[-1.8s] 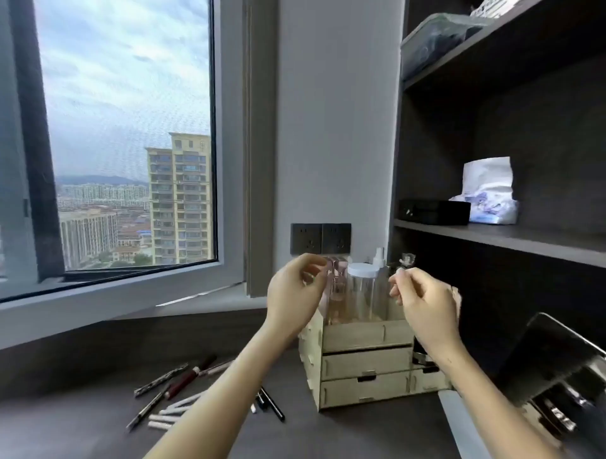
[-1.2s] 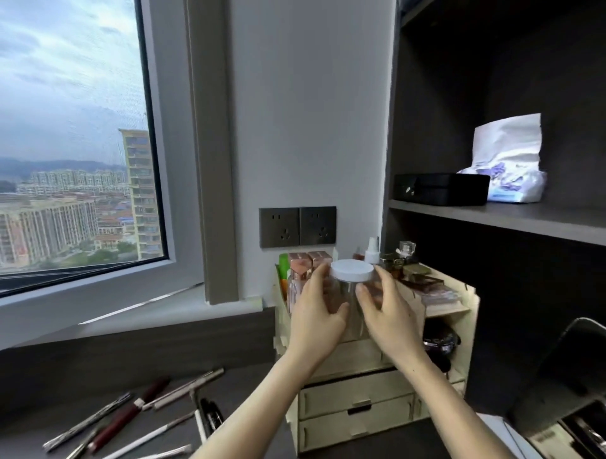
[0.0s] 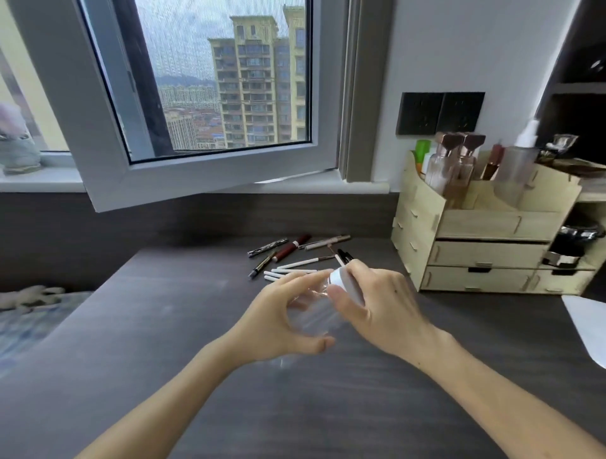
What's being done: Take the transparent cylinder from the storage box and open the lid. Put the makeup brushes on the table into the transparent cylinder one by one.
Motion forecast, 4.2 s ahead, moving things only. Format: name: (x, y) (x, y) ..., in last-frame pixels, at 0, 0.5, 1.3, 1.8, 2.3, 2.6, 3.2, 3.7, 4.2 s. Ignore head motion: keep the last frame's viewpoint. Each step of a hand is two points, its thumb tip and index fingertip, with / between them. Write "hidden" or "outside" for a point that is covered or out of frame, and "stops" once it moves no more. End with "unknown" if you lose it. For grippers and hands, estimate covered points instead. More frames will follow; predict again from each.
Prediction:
transparent cylinder jar: (308, 317) (276, 311) (257, 275) (255, 277) (267, 279) (274, 281) (258, 273) (264, 276) (268, 278)
white round lid: (345, 287) (348, 269) (351, 323) stops
thin black makeup pencil: (348, 256) (348, 256) (348, 256) (347, 247) (250, 253) (251, 286) (244, 266) (242, 273) hidden
thick black makeup pen: (342, 256) (342, 256) (342, 256) (342, 256) (344, 257) (345, 258) (347, 260) (305, 245) (260, 295)
left hand: (332, 337)/(335, 270) (294, 313)/(296, 266) (276, 274)/(245, 238) (277, 278)/(242, 237) (286, 294)/(257, 247) (288, 296)/(263, 250) (274, 285)/(239, 241) (274, 290)/(252, 249) (277, 286)/(256, 251)
right hand: (326, 286)/(353, 292) (347, 292)/(340, 245) (374, 268)/(374, 263) (372, 258)/(375, 260) (275, 260)/(285, 273) (290, 268)/(285, 269) (348, 261)/(354, 264) (298, 254)/(303, 240) (274, 270)/(277, 276)

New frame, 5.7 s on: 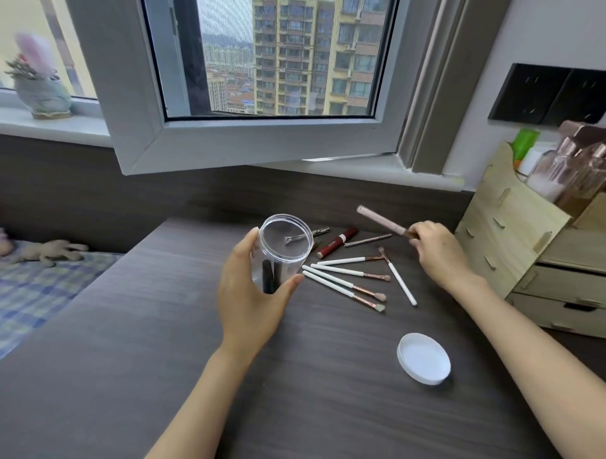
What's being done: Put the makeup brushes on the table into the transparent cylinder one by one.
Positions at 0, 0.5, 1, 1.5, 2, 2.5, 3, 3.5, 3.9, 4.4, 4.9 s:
transparent cylinder jar: (278, 260) (311, 283) (300, 272) (264, 254) (267, 255) (313, 284) (257, 252) (243, 248) (249, 251) (309, 281) (290, 266)
thick black makeup pen: (267, 275) (298, 302) (287, 291) (267, 275) (268, 276) hidden hidden hidden hidden hidden hidden
pale pink makeup pen: (385, 221) (356, 284) (302, 283) hidden hidden hidden hidden hidden hidden hidden hidden
dark red makeup tube: (337, 242) (337, 242) (337, 242) (333, 246) (350, 212) (321, 307) (258, 266) (236, 258) (239, 262) (304, 301) (283, 284)
brown and gold makeup pencil: (302, 255) (302, 255) (302, 255) (302, 255) (302, 255) (302, 255) (302, 255) (293, 254) (310, 216) (331, 271) hidden
left hand: (300, 275)/(259, 228) (322, 295)/(302, 249) (306, 290)/(284, 241) (283, 272)/(244, 228) (286, 272)/(246, 228) (325, 308)/(307, 252) (281, 271)/(240, 229) (269, 264)/(221, 226) (274, 268)/(226, 228) (320, 307)/(303, 251) (304, 292)/(277, 240)
right hand: (415, 239)/(411, 234) (400, 273)/(390, 271) (374, 252)/(365, 251) (353, 236)/(344, 234) (371, 221)/(372, 214) (376, 297)/(331, 283) (334, 237)/(317, 232) (308, 243)/(300, 241) (319, 225)/(314, 220) (336, 271)/(338, 256) (355, 222)/(341, 223)

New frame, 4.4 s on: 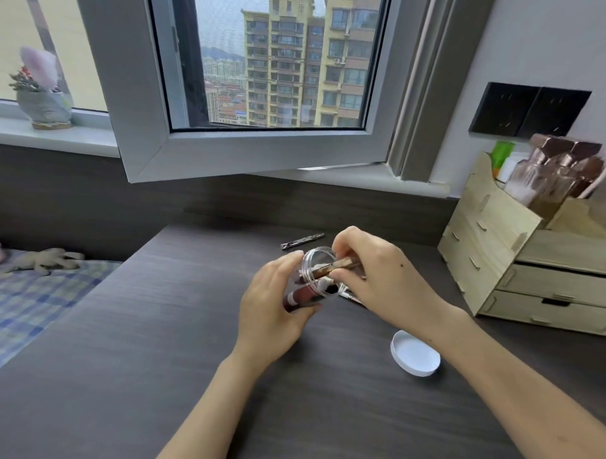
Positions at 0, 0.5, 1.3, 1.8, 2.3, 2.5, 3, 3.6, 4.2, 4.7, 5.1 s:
transparent cylinder jar: (308, 280) (290, 267) (253, 254) (288, 265) (320, 290) (319, 291) (301, 272) (275, 260) (280, 262) (288, 264) (311, 288)
dark red makeup tube: (306, 294) (285, 281) (254, 267) (283, 281) (314, 306) (314, 307) (300, 288) (279, 271) (283, 274) (289, 279) (306, 303)
silver patterned makeup pen: (302, 241) (302, 241) (301, 245) (365, 231) (342, 281) (323, 287) (285, 288) (266, 275) (270, 275) (276, 279) hidden
slim grey makeup pencil: (368, 250) (368, 250) (368, 250) (368, 250) (368, 250) (368, 250) (368, 250) (356, 248) (349, 244) (332, 237) (323, 287)
white makeup brush: (389, 275) (389, 275) (389, 275) (389, 275) (389, 275) (389, 275) (389, 275) (389, 275) (389, 275) (389, 275) (398, 285)
left hand: (318, 305)/(302, 253) (303, 291)/(277, 242) (275, 274)/(235, 234) (298, 288)/(272, 241) (328, 315)/(314, 259) (329, 314)/(314, 259) (313, 298)/(288, 246) (298, 283)/(260, 238) (299, 285)/(266, 240) (303, 287)/(274, 240) (322, 309)/(308, 256)
right hand: (333, 270)/(335, 255) (349, 225)/(337, 226) (324, 242)/(319, 237) (387, 205)/(393, 217) (340, 283)/(368, 279) (333, 287)/(336, 281) (398, 252)/(396, 254) (368, 256)/(364, 255) (368, 244)/(360, 241) (361, 225)/(381, 233) (329, 285)/(320, 281)

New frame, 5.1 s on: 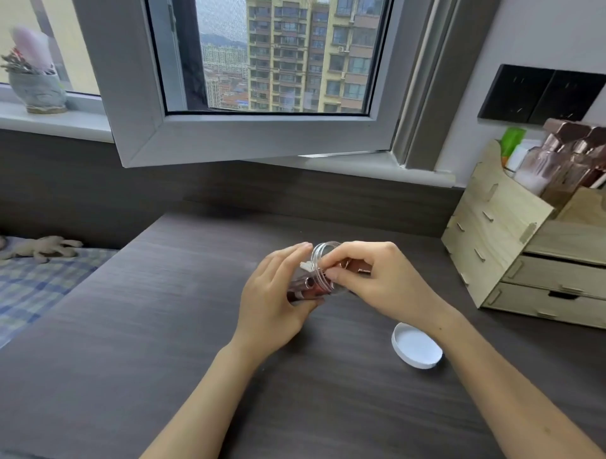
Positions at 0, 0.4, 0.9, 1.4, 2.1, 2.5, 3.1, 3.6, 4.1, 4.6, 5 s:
transparent cylinder jar: (311, 277) (306, 263) (304, 263) (311, 271) (294, 258) (297, 258) (308, 268) (305, 264) (291, 256) (306, 267) (313, 277)
dark red makeup tube: (305, 292) (303, 278) (303, 280) (306, 286) (294, 273) (295, 275) (306, 284) (302, 281) (293, 272) (303, 284) (309, 293)
white makeup brush: (402, 277) (410, 287) (422, 221) (333, 253) hidden hidden hidden hidden hidden hidden hidden
white makeup brush: (349, 256) (349, 256) (349, 256) (348, 256) (347, 257) (349, 255) (331, 256) hidden hidden hidden hidden
white makeup brush: (353, 269) (353, 269) (353, 269) (353, 269) (353, 269) (353, 269) (353, 269) (353, 269) (349, 262) (371, 258) (327, 273)
left hand: (322, 300)/(308, 245) (314, 290)/(291, 234) (314, 290)/(292, 235) (318, 294)/(300, 239) (307, 284)/(280, 232) (308, 285)/(281, 232) (317, 294)/(298, 238) (314, 291)/(293, 234) (305, 283)/(276, 231) (312, 294)/(296, 239) (319, 303)/(309, 246)
right hand: (330, 274)/(321, 270) (393, 262)/(399, 262) (440, 203)/(459, 167) (349, 244)/(357, 222) (379, 256)/(367, 249) (381, 252)/(374, 252) (363, 241)/(353, 244) (374, 235)/(354, 229) (380, 258)/(378, 259) (418, 254)/(409, 262) (329, 260)/(322, 271)

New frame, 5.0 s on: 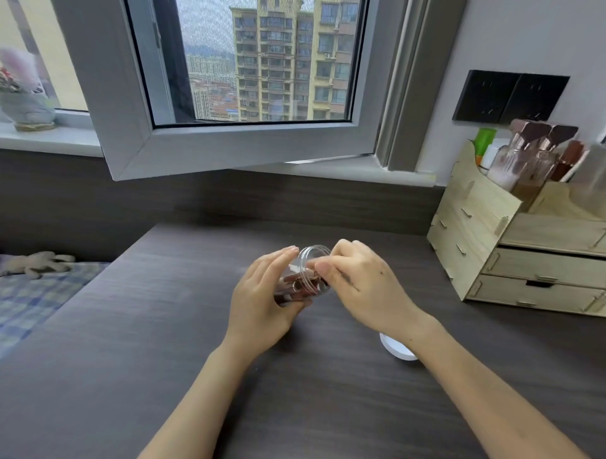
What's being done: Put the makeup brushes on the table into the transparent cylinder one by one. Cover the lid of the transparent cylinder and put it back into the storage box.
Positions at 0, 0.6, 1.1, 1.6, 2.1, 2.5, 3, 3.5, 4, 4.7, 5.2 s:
transparent cylinder jar: (301, 277) (278, 258) (286, 262) (301, 278) (285, 260) (282, 260) (304, 277) (301, 274) (297, 274) (328, 290) (336, 309)
white round lid: (398, 347) (398, 347) (398, 347) (398, 347) (398, 347) (398, 347) (398, 347) (398, 347) (401, 338) (410, 263) (427, 273)
thick black makeup pen: hidden hidden hidden hidden hidden hidden hidden hidden hidden (337, 308) (336, 334)
dark red makeup tube: (297, 293) (281, 272) (288, 277) (300, 293) (287, 275) (283, 274) (301, 291) (298, 291) (300, 278) (324, 302) (333, 319)
white makeup brush: (331, 284) (328, 283) (361, 232) (306, 270) hidden hidden hidden hidden hidden hidden hidden
white makeup brush: (333, 280) (333, 280) (333, 280) (334, 280) (335, 280) (336, 272) (350, 254) (298, 272) hidden hidden hidden
left hand: (308, 302)/(295, 248) (293, 282)/(262, 234) (298, 288)/(271, 238) (310, 301)/(297, 247) (296, 287)/(270, 237) (294, 284)/(267, 236) (309, 301)/(295, 248) (315, 298)/(291, 244) (316, 295)/(288, 243) (351, 303)/(324, 241) (363, 328)/(348, 253)
right hand: (313, 260)/(309, 271) (346, 287)/(353, 285) (402, 248)/(399, 258) (319, 258)/(337, 258) (349, 289)/(359, 285) (367, 267)/(365, 270) (417, 225)/(399, 233) (314, 258)/(311, 254) (393, 358)/(379, 305) (379, 280)/(382, 202) (383, 298)/(361, 193)

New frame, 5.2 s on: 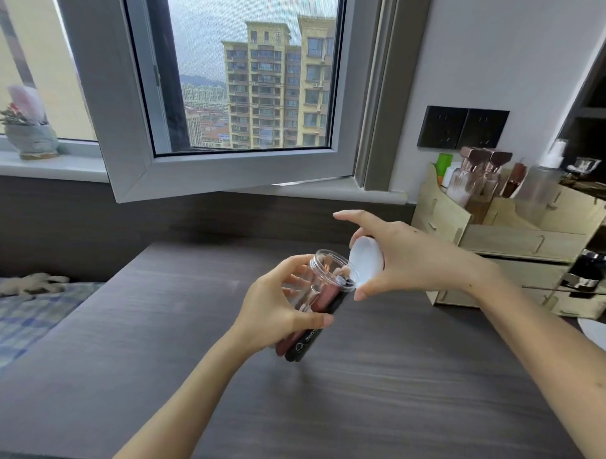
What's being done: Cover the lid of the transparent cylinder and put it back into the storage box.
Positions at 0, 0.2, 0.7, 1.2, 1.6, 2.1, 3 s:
transparent cylinder jar: (313, 307) (316, 320) (317, 343) (327, 339) (358, 296) (432, 168) (548, 167)
white round lid: (365, 262) (346, 274) (351, 303) (369, 312) (393, 249) (468, 115) (580, 128)
thick black makeup pen: (313, 328) (318, 347) (319, 367) (325, 368) (353, 328) hidden hidden
dark red makeup tube: (311, 315) (314, 329) (314, 348) (325, 347) (359, 302) hidden hidden
left hand: (335, 322)/(323, 260) (343, 331)/(338, 271) (345, 351)/(340, 290) (357, 354)/(352, 289) (385, 310)/(369, 251) (450, 184)/(440, 135) (497, 167)/(531, 151)
right hand: (351, 295)/(331, 209) (340, 310)/(314, 233) (331, 275)/(317, 251) (336, 273)/(336, 262) (371, 259)/(369, 231) (436, 166)/(460, 128) (538, 176)/(577, 146)

